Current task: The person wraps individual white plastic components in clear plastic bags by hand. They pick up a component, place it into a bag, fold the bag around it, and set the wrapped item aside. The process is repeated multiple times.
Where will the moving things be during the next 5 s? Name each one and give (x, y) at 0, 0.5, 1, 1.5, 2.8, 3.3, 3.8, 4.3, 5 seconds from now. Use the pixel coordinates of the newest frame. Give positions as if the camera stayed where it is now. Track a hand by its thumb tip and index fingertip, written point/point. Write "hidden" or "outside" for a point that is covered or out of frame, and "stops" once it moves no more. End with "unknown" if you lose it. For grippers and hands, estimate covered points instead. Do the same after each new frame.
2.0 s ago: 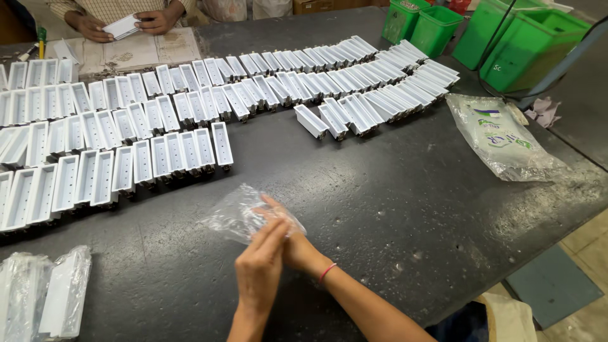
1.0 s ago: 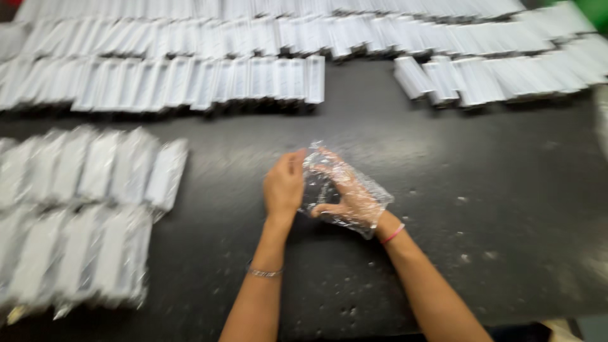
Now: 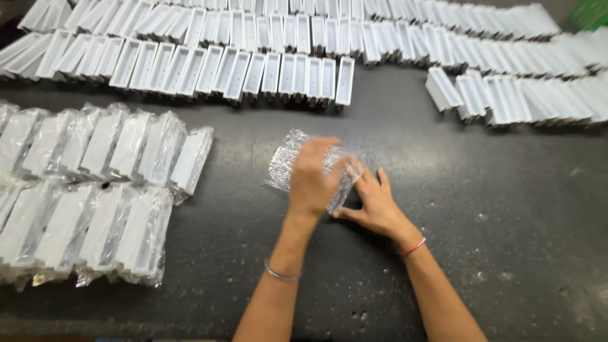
clear plastic bag: (306, 169) (298, 169) (299, 171) (303, 168) (355, 166) (354, 168) (354, 167) (351, 223) (354, 205)
white plastic component: (345, 83) (345, 83) (375, 144) (376, 185) (352, 163) (346, 169) (343, 166) (348, 233) (350, 213)
left hand: (346, 160)/(335, 145) (344, 163)/(329, 146) (357, 182)/(329, 151) (341, 170)/(336, 153) (379, 197)/(368, 169) (377, 197)/(371, 189) (380, 196)/(378, 182) (360, 208)/(336, 168) (356, 181)/(349, 180)
right hand: (336, 217)/(342, 166) (341, 116)/(346, 100) (380, 163)/(394, 165) (403, 182)/(406, 193) (368, 199)/(362, 190) (371, 211)/(359, 193) (354, 197)/(356, 176) (382, 223)/(368, 205) (378, 193)/(373, 177)

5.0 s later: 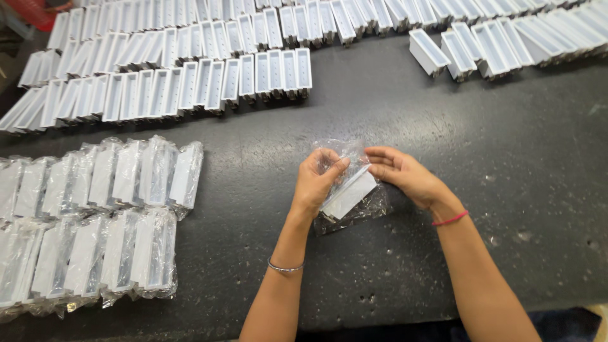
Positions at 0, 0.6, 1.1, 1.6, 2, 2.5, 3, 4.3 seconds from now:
clear plastic bag: (350, 185) (343, 169) (340, 198) (358, 154) (346, 178) (358, 182) (352, 185) (353, 164)
white plastic component: (349, 194) (356, 179) (361, 205) (371, 169) (353, 190) (357, 188) (350, 196) (348, 167)
left hand: (346, 160)/(339, 161) (297, 138)/(299, 143) (316, 153)/(316, 147) (355, 184)/(346, 158) (337, 158)/(331, 157) (357, 176)/(352, 155) (362, 172)/(337, 141) (354, 165)/(341, 141)
right hand: (372, 169)/(367, 153) (373, 159)/(362, 155) (364, 179)/(354, 182) (391, 146)/(377, 147) (365, 169)/(355, 165) (369, 166)/(359, 160) (369, 173)/(357, 166) (380, 161)/(374, 157)

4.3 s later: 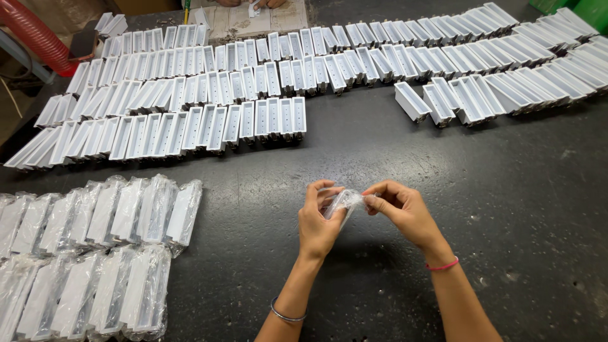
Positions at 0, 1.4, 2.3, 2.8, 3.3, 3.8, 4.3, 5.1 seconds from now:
clear plastic bag: (344, 204) (354, 210) (353, 214) (351, 216) (358, 209) (360, 201) (204, 185) (185, 225)
white plastic component: (339, 207) (349, 212) (349, 215) (347, 218) (357, 209) (361, 200) (204, 184) (185, 224)
left hand: (345, 206)/(332, 183) (351, 216)/(357, 197) (353, 217)/(355, 198) (354, 219)/(349, 201) (357, 212)/(355, 197) (358, 198)/(349, 181) (202, 181)/(199, 167) (200, 190)/(187, 162)
right hand: (370, 202)/(364, 198) (360, 199)/(354, 200) (363, 205)/(355, 197) (360, 202)/(353, 198) (376, 198)/(369, 196) (373, 191)/(364, 181) (364, 208)/(357, 191) (365, 215)/(357, 202)

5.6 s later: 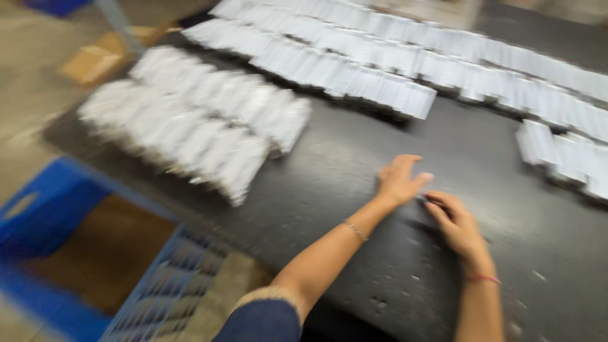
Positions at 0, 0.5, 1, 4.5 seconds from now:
left hand: (430, 174)/(419, 154) (407, 158)/(406, 147) (413, 157)/(415, 153) unknown
right hand: (430, 205)/(427, 195) (429, 196)/(425, 189) (510, 150)/(540, 134) outside

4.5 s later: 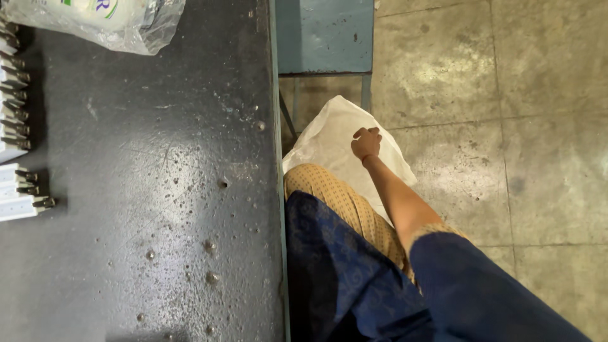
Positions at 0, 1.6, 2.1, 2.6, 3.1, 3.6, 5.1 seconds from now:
clear plastic bag: hidden hidden hidden (345, 117) outside outside outside
right hand: (352, 139)/(352, 132) (349, 152)/(364, 146) (355, 137)/(358, 130) (371, 112)/(369, 109) outside outside outside

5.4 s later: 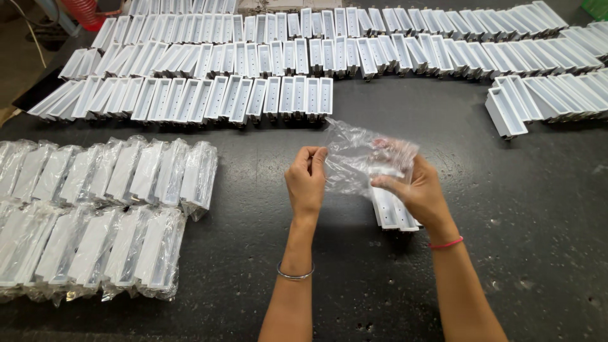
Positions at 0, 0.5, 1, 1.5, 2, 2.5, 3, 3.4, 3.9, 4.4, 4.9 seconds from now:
white plastic component: (415, 200) (415, 200) (415, 200) (415, 200) (415, 200) (432, 171) (407, 153) (364, 151) (377, 138) (388, 142) (378, 149)
clear plastic bag: (369, 160) (341, 176) (352, 165) (334, 160) (324, 151) (312, 131) (337, 143) (361, 134) (368, 138) (382, 144) (368, 147)
left hand: (322, 149)/(324, 157) (315, 148)/(312, 152) (316, 152)/(315, 159) (349, 179)/(339, 154) (308, 156)/(301, 158) (294, 163)/(295, 131) (320, 163)/(326, 130) (368, 176)/(383, 146) (398, 197)/(426, 169) (354, 157)/(330, 138) (346, 155)/(358, 143)
right hand: (376, 183)/(381, 148) (364, 199)/(367, 148) (372, 189)/(383, 140) (340, 196)/(353, 147) (413, 183)/(416, 180) (430, 171)/(434, 164) (431, 159)/(423, 160) (387, 165)/(373, 157) (396, 158)/(381, 163) (398, 160)/(376, 148) (378, 164)/(373, 151)

